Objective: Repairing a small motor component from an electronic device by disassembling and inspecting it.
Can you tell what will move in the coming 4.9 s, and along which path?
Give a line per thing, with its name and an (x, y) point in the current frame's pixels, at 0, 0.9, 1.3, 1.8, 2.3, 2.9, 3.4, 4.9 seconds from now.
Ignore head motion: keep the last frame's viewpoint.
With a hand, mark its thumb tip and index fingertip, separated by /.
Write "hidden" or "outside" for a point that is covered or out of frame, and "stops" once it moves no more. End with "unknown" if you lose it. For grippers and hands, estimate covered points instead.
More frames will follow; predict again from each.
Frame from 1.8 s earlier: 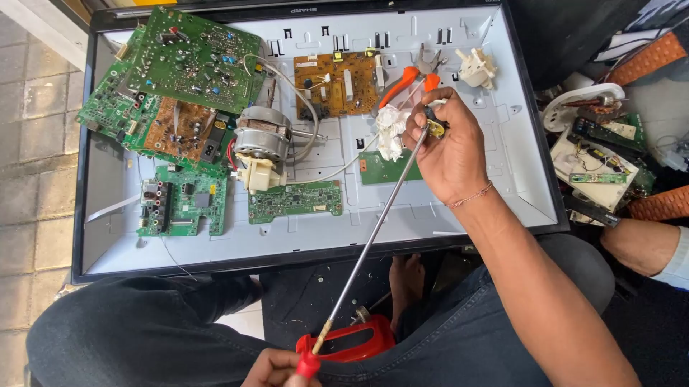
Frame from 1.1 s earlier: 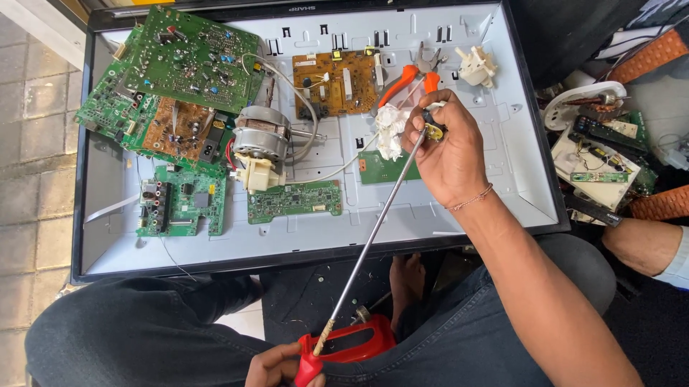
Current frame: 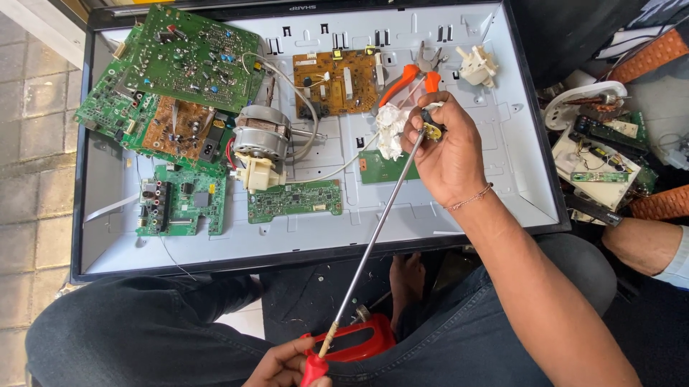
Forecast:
long red-handled screwdriver: (355, 277) (358, 280) (351, 279) (360, 287) (344, 286) (338, 284) (346, 283) (317, 190)
small round metal motor: (431, 121) (431, 122) (437, 124) (425, 130) (430, 128) (439, 123) (440, 122) (401, 135)
small yellow circuit disc: (433, 131) (432, 132) (437, 130) (419, 142) (426, 137) (435, 132) (435, 130) (393, 154)
left hand: (327, 380)/(307, 341) (303, 360)/(313, 337) (304, 367)/(314, 358) (314, 367)/(319, 362) (317, 373)/(316, 350) (294, 375)/(304, 353) (303, 366)/(304, 351) (291, 250)/(276, 240)
right hand: (435, 116)/(428, 102) (436, 114)/(429, 103) (442, 112)/(439, 110) (431, 119)/(422, 106) (436, 112)/(427, 104) (446, 109)/(439, 99) (449, 108)/(439, 99) (412, 124)/(383, 119)

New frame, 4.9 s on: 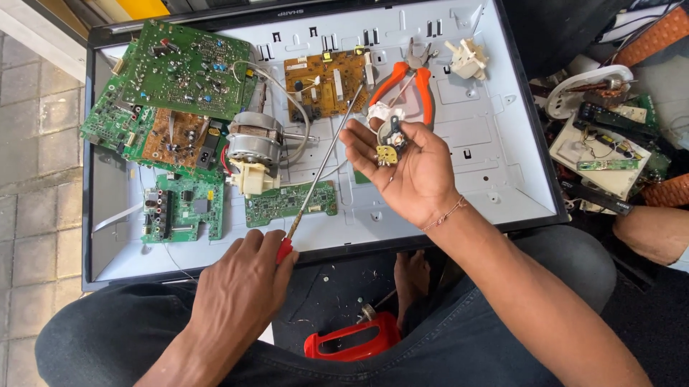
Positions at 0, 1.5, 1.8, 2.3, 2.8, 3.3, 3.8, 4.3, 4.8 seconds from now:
long red-handled screwdriver: (310, 193) (341, 120) stops
small round metal motor: (393, 135) (398, 137) (441, 111) (421, 125) (421, 128) (394, 137) (374, 150) (367, 145) (366, 144)
small yellow circuit disc: (385, 155) (366, 165) (371, 188) (377, 193) (380, 196) (379, 203) stops
left hand: (291, 252)/(277, 243) (364, 183)/(364, 175) (365, 203)/(367, 196) (375, 203)/(373, 196) (373, 205)/(369, 197) (375, 185)/(364, 188) (375, 172)/(357, 151) (362, 161)/(350, 146) (359, 159)/(353, 141)
right hand: (403, 124)/(373, 121) (411, 124)/(391, 123) (455, 97)/(420, 95) (433, 108)/(405, 110) (433, 109)/(402, 110) (403, 122)/(374, 118) (385, 139)/(361, 127) (386, 134)/(361, 121) (387, 140)/(368, 118)

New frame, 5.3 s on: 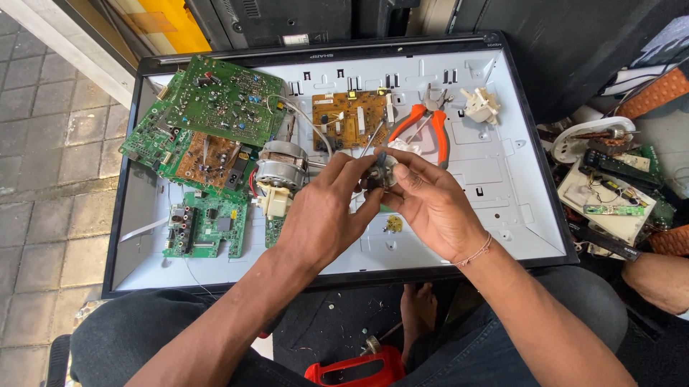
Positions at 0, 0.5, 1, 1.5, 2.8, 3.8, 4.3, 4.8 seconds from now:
left hand: (381, 189)/(374, 162) (378, 188)/(380, 157) (377, 183)/(386, 162) (372, 179)/(384, 163) (379, 184)/(378, 169) (378, 187)/(381, 174) stops
right hand: (401, 168)/(382, 150) (411, 160)/(389, 159) (411, 162)/(387, 146) (406, 168)/(385, 144) (396, 181)/(382, 156) (392, 180)/(375, 157) stops

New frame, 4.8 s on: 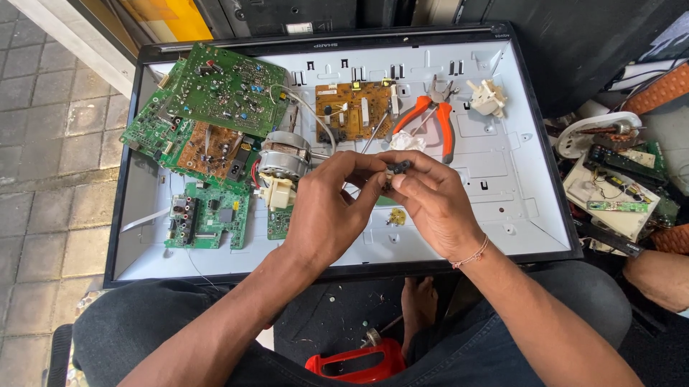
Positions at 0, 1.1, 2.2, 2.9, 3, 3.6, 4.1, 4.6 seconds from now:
left hand: (379, 175)/(381, 169) (375, 184)/(374, 178) (372, 178)/(369, 173) (374, 180)/(369, 174) (374, 181)/(369, 173) (375, 184)/(371, 173) (371, 178)/(369, 172) (364, 175)/(364, 175)
right hand: (395, 177)/(382, 155) (385, 183)/(375, 160) (392, 184)/(374, 161) (390, 185)/(373, 162) (389, 187)/(373, 164) (388, 190)/(374, 163) (394, 182)/(371, 160) (415, 156)/(393, 140)

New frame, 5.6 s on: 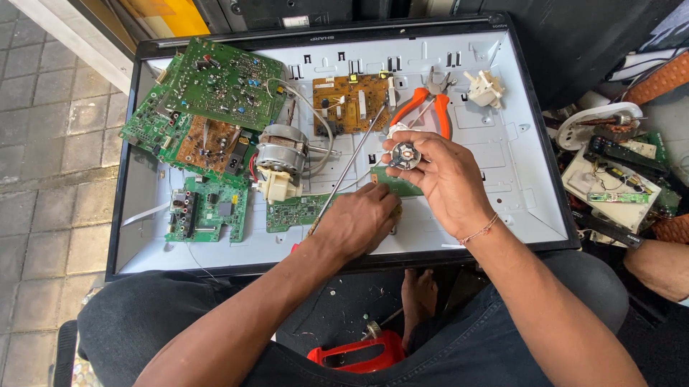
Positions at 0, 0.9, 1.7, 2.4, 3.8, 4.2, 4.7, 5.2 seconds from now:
small yellow circuit disc: (397, 211) hidden hidden (382, 192) (373, 169) (371, 167) (371, 159) (370, 156)
left hand: (389, 215)/(388, 209) (385, 212)/(394, 212) (380, 192)/(373, 190) (376, 201)/(380, 194) (367, 175)/(376, 154) (359, 167)/(371, 151) (361, 165)/(363, 149) (358, 160)/(357, 147)
right hand: (419, 141)/(400, 136) (418, 141)/(396, 138) (417, 141)/(390, 134) (422, 140)/(395, 123) (425, 139)/(400, 122) (420, 140)/(396, 125) (413, 144)/(390, 130) (408, 146)/(385, 134)

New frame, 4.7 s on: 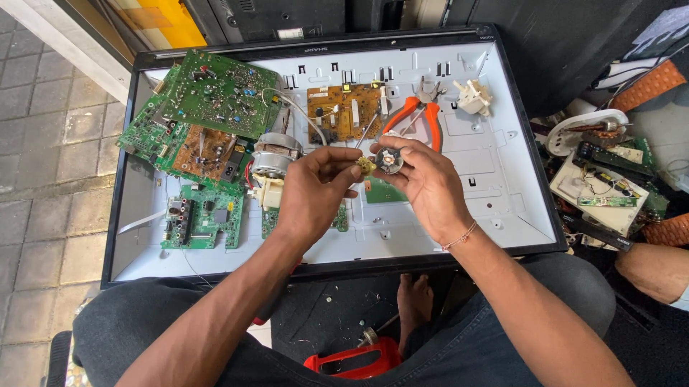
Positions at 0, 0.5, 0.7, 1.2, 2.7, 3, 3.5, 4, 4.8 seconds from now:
small round metal motor: (389, 160) (385, 163) (384, 164) (383, 165) (381, 166) (379, 167) stops
right hand: (405, 150)/(384, 136) (401, 152)/(379, 140) (399, 154)/(377, 141) (396, 153)/(373, 143) (394, 154)/(372, 145) (393, 155)/(371, 145) (395, 153)/(372, 144) (392, 154)/(368, 145) (390, 159)/(368, 148)

